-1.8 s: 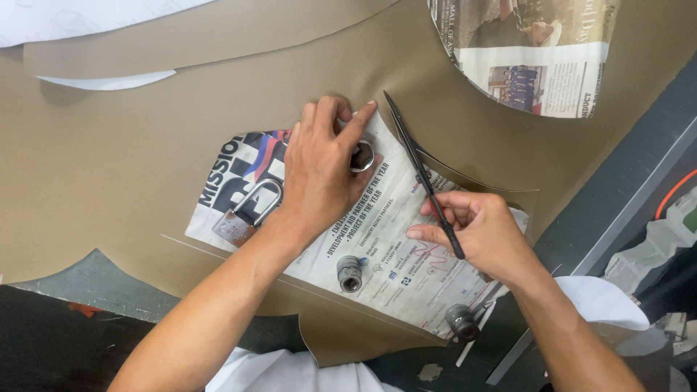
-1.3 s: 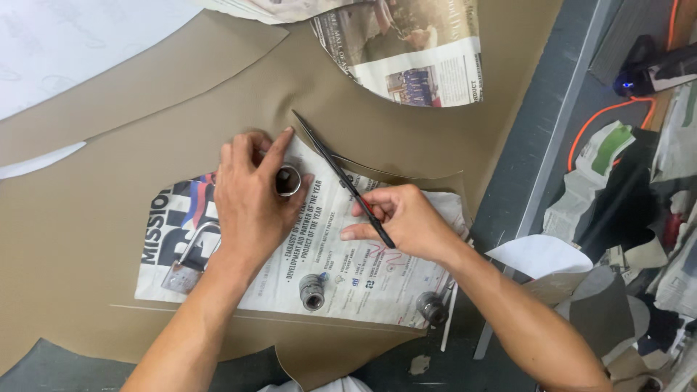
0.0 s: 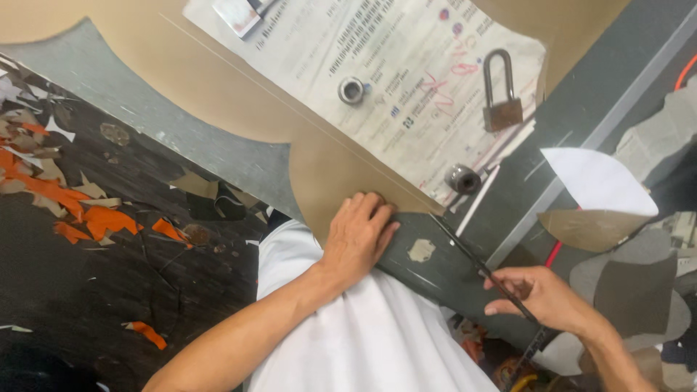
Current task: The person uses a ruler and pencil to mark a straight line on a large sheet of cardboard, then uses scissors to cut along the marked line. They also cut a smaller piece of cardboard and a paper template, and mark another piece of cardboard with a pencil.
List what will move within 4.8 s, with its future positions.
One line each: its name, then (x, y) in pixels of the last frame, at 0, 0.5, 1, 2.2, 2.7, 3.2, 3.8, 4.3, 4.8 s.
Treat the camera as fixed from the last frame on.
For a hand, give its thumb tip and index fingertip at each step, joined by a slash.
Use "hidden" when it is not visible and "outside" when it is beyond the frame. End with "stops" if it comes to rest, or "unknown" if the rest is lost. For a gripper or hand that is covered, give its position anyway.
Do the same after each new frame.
black scissors with red handle: (485, 270) (487, 265) (489, 261) (482, 238) (473, 226) (463, 216) (455, 208) (436, 198) (414, 183)
large tan sheet with white backing: (240, 93) (240, 93) (240, 93) (320, 161) (325, 162) (327, 159) (326, 154) (323, 152) (319, 148)
left hand: (395, 226)/(394, 211) (409, 219)/(389, 213) (409, 217)/(389, 212) (418, 215)/(398, 211) (415, 216)/(400, 209) (414, 215)/(402, 208) stops
right hand: (487, 308)/(490, 289) (494, 304)/(491, 282) (491, 297)/(490, 275) (486, 276)/(492, 257) (482, 269)/(483, 248) (473, 262)/(475, 242) (459, 251)/(466, 234) (441, 243)/(449, 226) (420, 227)/(431, 210)

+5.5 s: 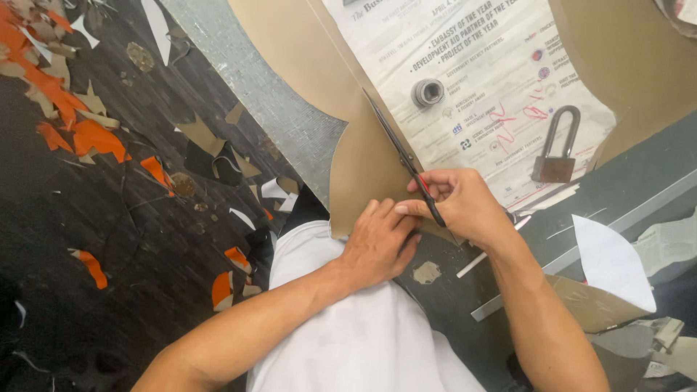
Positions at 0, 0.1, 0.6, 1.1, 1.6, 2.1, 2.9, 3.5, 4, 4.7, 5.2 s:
black scissors with red handle: (408, 163) (406, 158) (399, 144) (387, 118) (373, 102) (364, 91) (301, 75) (385, 150) (323, 95) (300, 81) (297, 37)
large tan sheet with white backing: (354, 120) (353, 119) (340, 101) (320, 68) (299, 34) outside outside outside outside outside outside
left hand: (415, 238)/(418, 223) (415, 238)/(418, 221) (414, 263)/(421, 241) (409, 280)/(425, 251) (396, 289)/(415, 260) (382, 293)/(405, 267) (330, 262)/(348, 248) (329, 124)/(354, 109) outside unknown
right hand: (400, 205)/(412, 195) (399, 204)/(411, 194) (388, 188)/(403, 176) (376, 171)/(391, 161) (363, 160)/(379, 152) (343, 148)/(366, 139) (264, 143)/(321, 146) (318, 175)/(340, 165) (264, 96)/(284, 99) (236, 75)/(254, 86) (237, 33)/(253, 41)

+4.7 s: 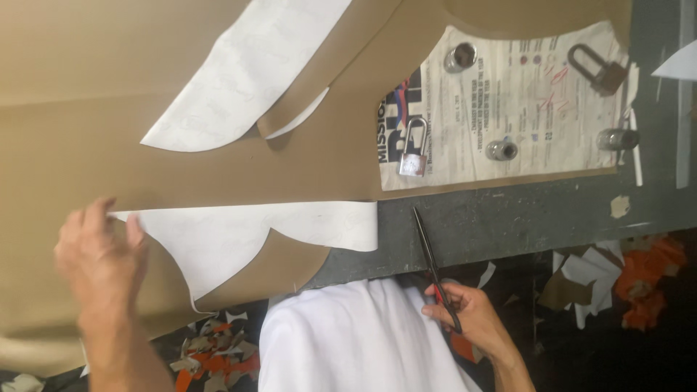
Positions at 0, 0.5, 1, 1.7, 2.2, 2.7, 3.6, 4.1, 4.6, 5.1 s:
black scissors with red handle: (435, 272) (404, 259) (377, 248) (375, 248) (374, 248) (375, 249) (371, 232) (368, 222) (365, 206) (363, 197)
large tan sheet with white backing: (207, 185) (239, 148) stops
left hand: (131, 217)/(112, 206) (361, 121)/(381, 102) (358, 129)/(376, 104) (347, 115)/(371, 108) (349, 114)/(371, 107) (349, 115)/(372, 109) (344, 115)/(369, 112) (341, 117)/(366, 113) stops
right hand: (422, 312)/(427, 301) (397, 297)/(398, 285) (364, 279)/(369, 269) (359, 280)/(366, 270) (358, 280)/(365, 270) (359, 282)/(368, 272) (355, 265)/(362, 256) (351, 254)/(358, 244) (349, 239)/(355, 233) (345, 227)/(353, 222)

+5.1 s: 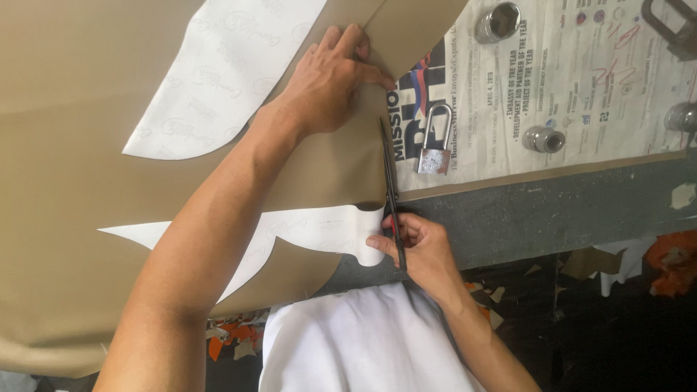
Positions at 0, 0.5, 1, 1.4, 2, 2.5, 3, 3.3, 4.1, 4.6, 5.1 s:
black scissors with red handle: (392, 198) (391, 184) (390, 174) (389, 170) (385, 173) (411, 188) (442, 194) (423, 200) (350, 126) (342, 120) (345, 119)
large tan sheet with white backing: (169, 187) (169, 187) (169, 187) (169, 187) (169, 187) (169, 187) (236, 183) (244, 118) (227, 30) stops
left hand: (347, 95)/(389, 89) (348, 97)/(392, 90) (349, 97)/(389, 92) (345, 96)/(390, 90) (347, 104)/(386, 92) (365, 243)/(353, 195) (225, 171)/(232, 136) (172, 18)/(188, 9) (394, 136)/(406, 104) (395, 142)/(409, 99) (391, 150)/(412, 110)
right hand: (371, 242)/(381, 229) (370, 227)/(379, 216) (367, 218)/(375, 207) (367, 215)/(375, 205) (366, 211)/(377, 206) (391, 229)/(403, 219) (427, 240)/(432, 229) (414, 249)/(420, 235) (306, 150)/(316, 154) (296, 134)/(306, 140) (299, 132)/(309, 137)

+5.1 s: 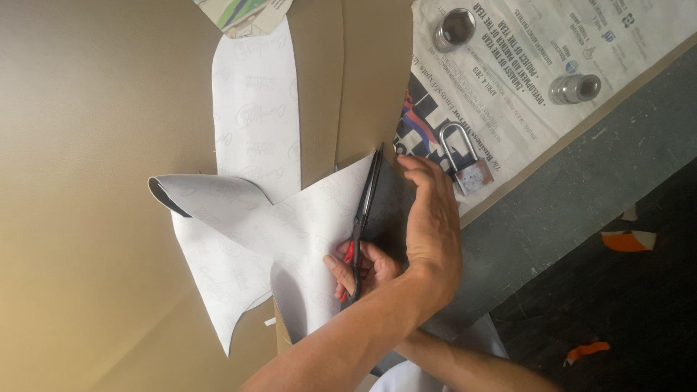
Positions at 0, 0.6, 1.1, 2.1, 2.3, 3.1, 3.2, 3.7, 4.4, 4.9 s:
black scissors with red handle: (362, 220) (362, 217) (359, 216) (357, 219) (356, 219) (357, 218) (357, 218) (359, 217) (362, 215) (366, 205)
left hand: (421, 234)/(421, 181) (422, 224)/(419, 178) (419, 223)/(419, 174) (418, 224)/(418, 175) (417, 224)/(420, 174) (422, 223)/(419, 173) (424, 223)/(418, 173) (394, 173)/(375, 150) (353, 183)/(347, 178) (348, 184)/(342, 181)
right hand: (326, 261)/(338, 254) (325, 259)/(337, 253) (323, 259)/(335, 252) (320, 257)/(332, 253) (318, 256)/(332, 253) (321, 252)/(332, 253) (322, 252)/(332, 254) (328, 266)/(339, 262) (328, 253)/(335, 255) (332, 242)/(340, 243)

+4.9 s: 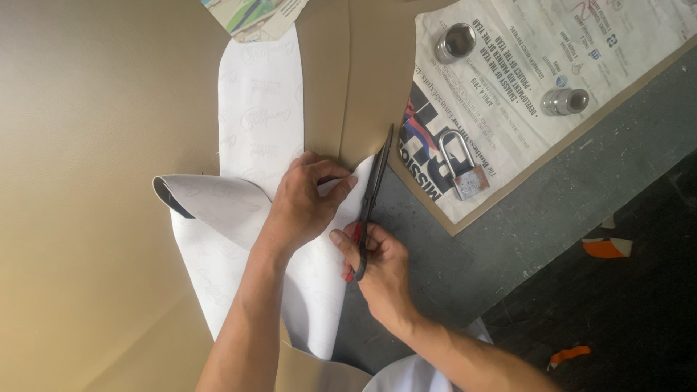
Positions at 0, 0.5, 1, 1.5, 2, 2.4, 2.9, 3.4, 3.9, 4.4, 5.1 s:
black scissors with red handle: (369, 201) (377, 187) (383, 176) (388, 166) (393, 152) (400, 137) (402, 128) (410, 118) (414, 111) (420, 94) (585, 15)
large tan sheet with white backing: (231, 212) (232, 210) (232, 209) (230, 208) (229, 204) (228, 201) (223, 201) (220, 200) (217, 204) (222, 208) (292, 214)
left hand: (352, 180)/(346, 177) (351, 180)/(346, 178) (350, 180)/(344, 179) (349, 183)/(343, 181) (348, 180)/(341, 183) (346, 181)/(338, 184) (341, 182)/(335, 183) (340, 183)/(333, 185) (339, 186)/(330, 190) (342, 186)/(335, 190) (403, 152)/(394, 153)
right hand: (335, 238)/(343, 239) (343, 225)/(350, 227) (349, 214)/(357, 217) (356, 201)/(364, 205) (362, 188)/(370, 192) (368, 174)/(378, 179) (373, 166)/(383, 169) (384, 158)/(394, 162) (392, 151)/(403, 153) (401, 138)/(412, 139) (601, 81)/(608, 61)

